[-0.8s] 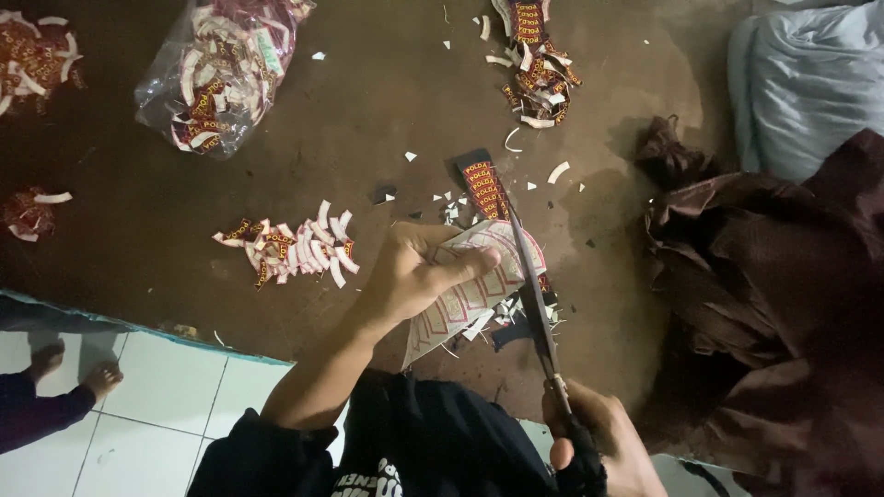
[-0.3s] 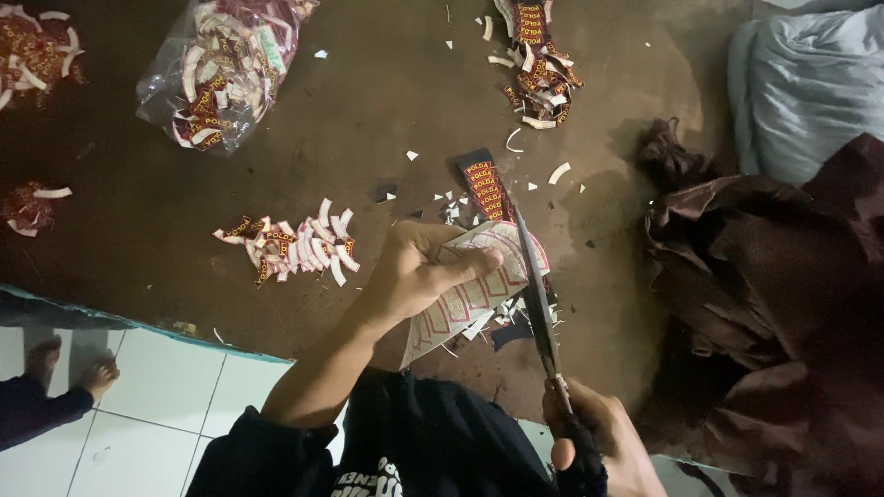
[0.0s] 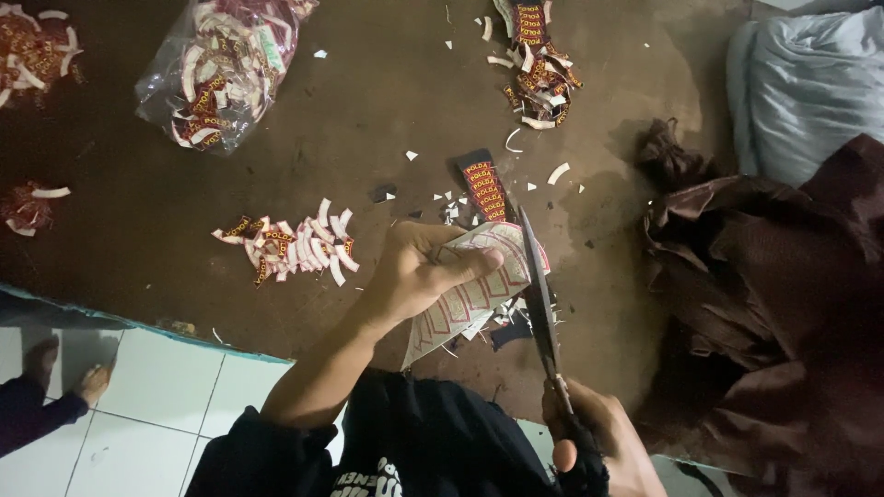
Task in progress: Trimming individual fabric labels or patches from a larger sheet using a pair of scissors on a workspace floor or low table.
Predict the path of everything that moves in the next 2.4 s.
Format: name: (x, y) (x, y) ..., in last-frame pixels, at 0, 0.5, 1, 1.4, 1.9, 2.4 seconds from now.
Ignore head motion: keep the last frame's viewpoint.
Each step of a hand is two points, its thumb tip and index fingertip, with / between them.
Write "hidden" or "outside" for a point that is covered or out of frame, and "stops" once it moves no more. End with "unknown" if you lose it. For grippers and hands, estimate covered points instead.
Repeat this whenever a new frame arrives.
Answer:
left hand: (498, 260)/(435, 282) (498, 263)/(444, 285) (497, 265)/(453, 287) (499, 257)/(437, 285) (490, 264)/(476, 279) (503, 274)/(474, 294)
right hand: (563, 448)/(569, 437) (560, 444)/(565, 436) (558, 443)/(569, 438) (548, 432)/(571, 433) (551, 433)/(576, 437) (556, 436)/(573, 433)

